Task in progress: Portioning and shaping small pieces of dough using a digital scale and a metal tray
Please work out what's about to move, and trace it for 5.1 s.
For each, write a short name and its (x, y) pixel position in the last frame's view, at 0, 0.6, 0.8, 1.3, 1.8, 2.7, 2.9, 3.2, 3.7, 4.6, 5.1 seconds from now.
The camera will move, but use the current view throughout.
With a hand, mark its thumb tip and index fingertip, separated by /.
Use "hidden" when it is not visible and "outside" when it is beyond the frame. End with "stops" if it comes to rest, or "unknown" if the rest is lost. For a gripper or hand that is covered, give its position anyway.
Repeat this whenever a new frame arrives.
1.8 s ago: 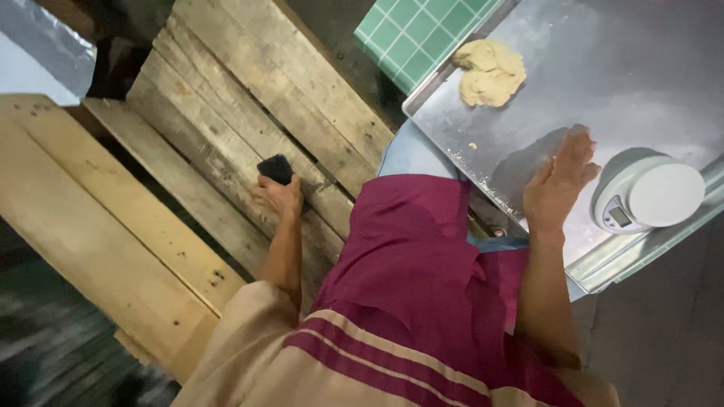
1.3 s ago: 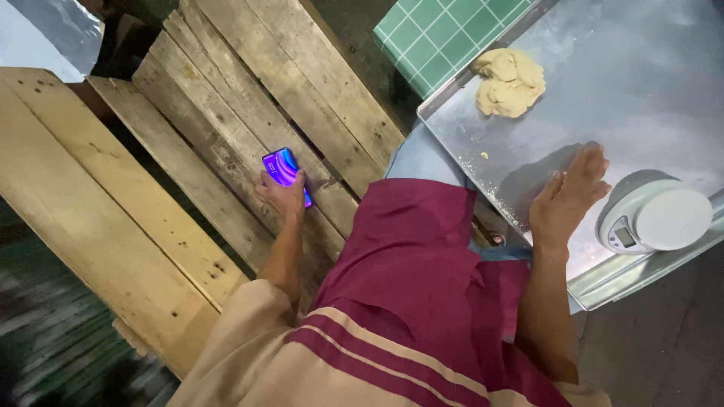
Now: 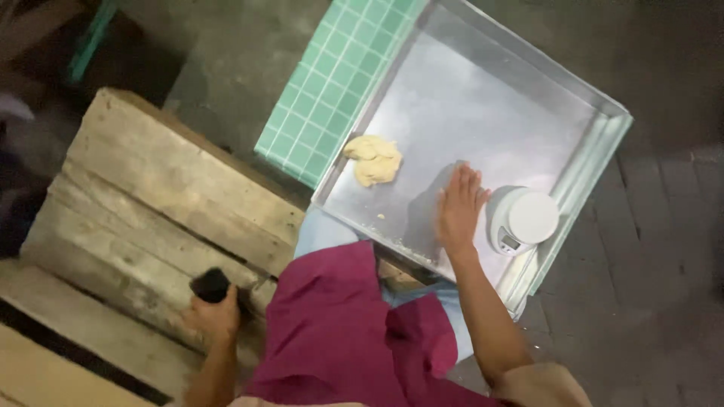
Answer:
black smartphone: (212, 287) (237, 299) (245, 303) (243, 298) (237, 301) (240, 300) hidden hidden hidden hidden hidden
left hand: (234, 289)/(199, 302) (256, 299)/(224, 308) (258, 304)/(228, 307) (259, 302)/(226, 299) (260, 306)/(225, 305) (262, 300)/(221, 300) (261, 243)/(227, 232) (358, 134)/(347, 108) (378, 102)/(377, 80) stops
right hand: (445, 195)/(458, 172) (425, 196)/(445, 171) (435, 168)/(462, 146) (426, 179)/(451, 158) (429, 147)/(460, 128) (424, 171)/(454, 149) (430, 155)/(461, 134) (446, 121)/(474, 103) (418, 206)/(441, 182) (409, 196)/(433, 172) (437, 117)/(465, 100)

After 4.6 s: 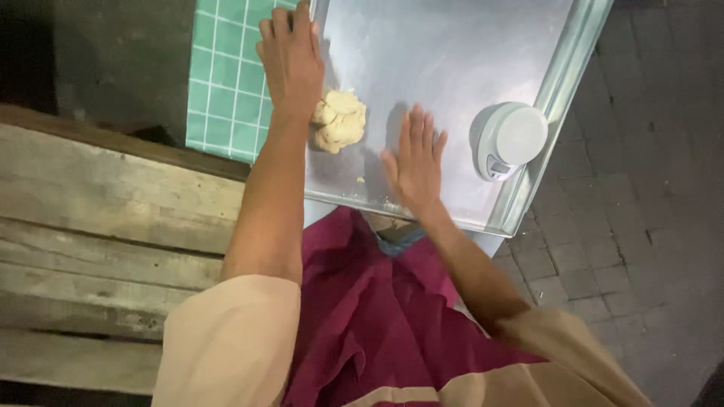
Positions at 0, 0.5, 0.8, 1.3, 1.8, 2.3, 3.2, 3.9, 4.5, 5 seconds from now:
small rolled dough strip: hidden hidden hidden hidden hidden hidden (408, 104) (414, 117) (416, 109) hidden
left hand: (313, 29)/(306, 5) (317, 28)/(311, 8) (315, 28)/(310, 15) (316, 29)/(309, 12) (311, 32)/(304, 19) (310, 30)/(300, 20) (318, 44)/(309, 8) (401, 143)/(409, 112) (402, 107)/(405, 105) (417, 108)/(417, 93)
right hand: (387, 146)/(409, 109) (400, 34)/outside (391, 73)/(420, 36) (385, 73)/(412, 34) (381, 68)/(409, 26) (378, 81)/(404, 35) (452, 81)/(447, 43) (408, 146)/(422, 111) (421, 113)/(422, 106) (422, 99)/(424, 77)

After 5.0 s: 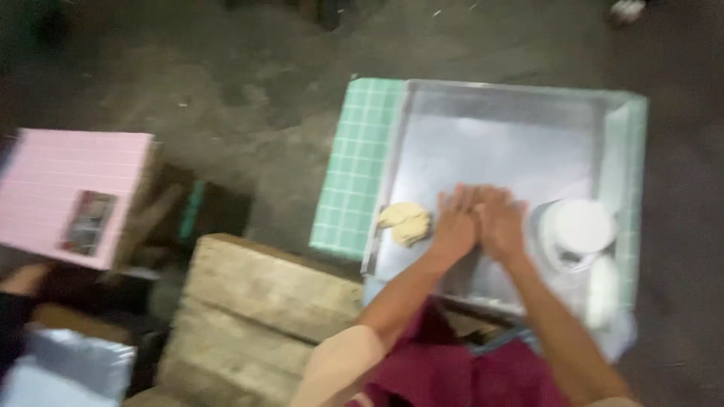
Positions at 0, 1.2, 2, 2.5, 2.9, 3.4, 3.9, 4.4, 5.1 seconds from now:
small rolled dough strip: hidden (483, 245) (478, 252) (473, 259) (479, 261) (487, 276) (480, 275) (476, 274) (471, 280)
left hand: (474, 218)/(474, 209) (465, 277)/(469, 246) (468, 254)/(463, 251) (476, 264)/(470, 259) (479, 270)/(473, 261) (488, 288)/(485, 274) (480, 285)/(475, 268) (477, 281)/(472, 267) (474, 288)/(467, 275)
right hand: (480, 213)/(481, 199) (486, 280)/(494, 253) outside (580, 364)/(568, 363) (500, 270)/(499, 266) (494, 277)/(497, 272) (488, 276)/(492, 274) (482, 278)/(483, 274) (478, 278)/(480, 278)

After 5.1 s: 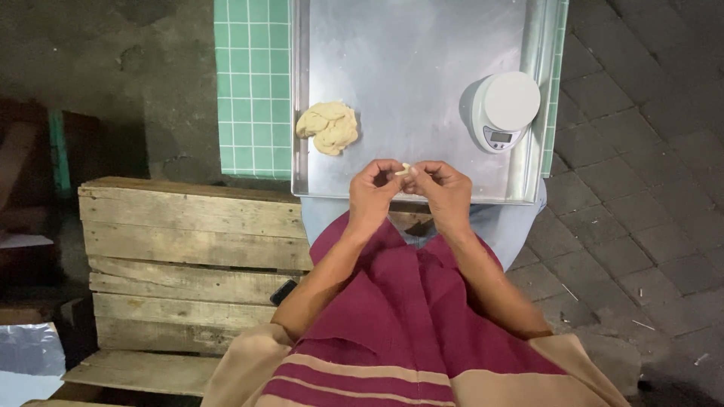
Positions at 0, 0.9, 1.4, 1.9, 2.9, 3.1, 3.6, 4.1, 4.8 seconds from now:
small rolled dough strip: (405, 171) (406, 167) (408, 167) (402, 162) (402, 167) (403, 167) (401, 163) (398, 161) outside
left hand: (409, 178)/(400, 166) (408, 176)/(403, 165) (410, 172)/(404, 158) (405, 165)/(401, 158) (397, 165)/(400, 159) (395, 166)/(397, 160) (395, 165)/(395, 159) (396, 164)/(395, 156) outside

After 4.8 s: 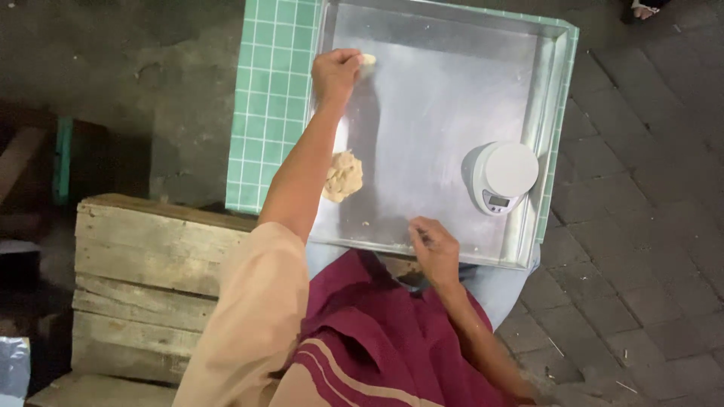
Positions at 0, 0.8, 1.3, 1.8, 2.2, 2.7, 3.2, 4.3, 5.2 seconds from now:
small rolled dough strip: (366, 59) hidden hidden (336, 10) stops
small dough ball: hidden hidden hidden hidden hidden (360, 188) (364, 193) (507, 174) (399, 222)
left hand: (361, 59)/(362, 56) (337, 32)/(340, 34) (327, 17)/outside (357, 193)/(344, 157) (350, 193)/(347, 158) (343, 198)/(349, 158) (338, 195)/(347, 158) (349, 200)/(346, 158) (404, 231)/(401, 217)
right hand: (412, 228)/(411, 224) (412, 226)/(411, 219) (412, 227)/(410, 220) (376, 198)/(380, 180) (357, 186)/(362, 173) (362, 195)/(362, 180) (361, 199)/(364, 190) (497, 178)/(508, 165) (411, 209)/(405, 210)

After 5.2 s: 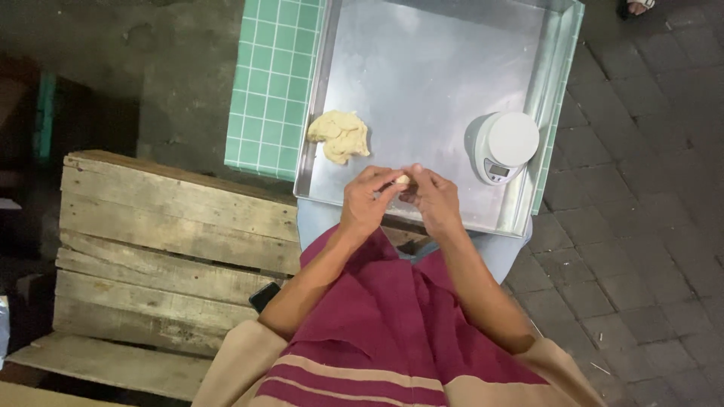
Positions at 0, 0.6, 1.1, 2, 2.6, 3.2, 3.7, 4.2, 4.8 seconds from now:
small dough ball: (402, 180) hidden hidden (420, 202) (432, 183) hidden hidden (421, 173) (423, 178)
left hand: (406, 187)/(405, 173) (388, 153)/(390, 153) (437, 155)/(420, 92) (355, 32)/(351, 33) (392, 149)/(383, 133) (413, 146)/(429, 114) (432, 181)/(434, 162) (418, 173)/(415, 135) (412, 176)/(415, 170)
right hand: (413, 168)/(406, 170) (403, 161)/(394, 140) (411, 169)/(409, 143) (420, 195)/(414, 184) (436, 176)/(436, 154) (427, 238)/(443, 151) (471, 170)/(480, 114) (416, 182)/(424, 163) (413, 185)/(423, 170)

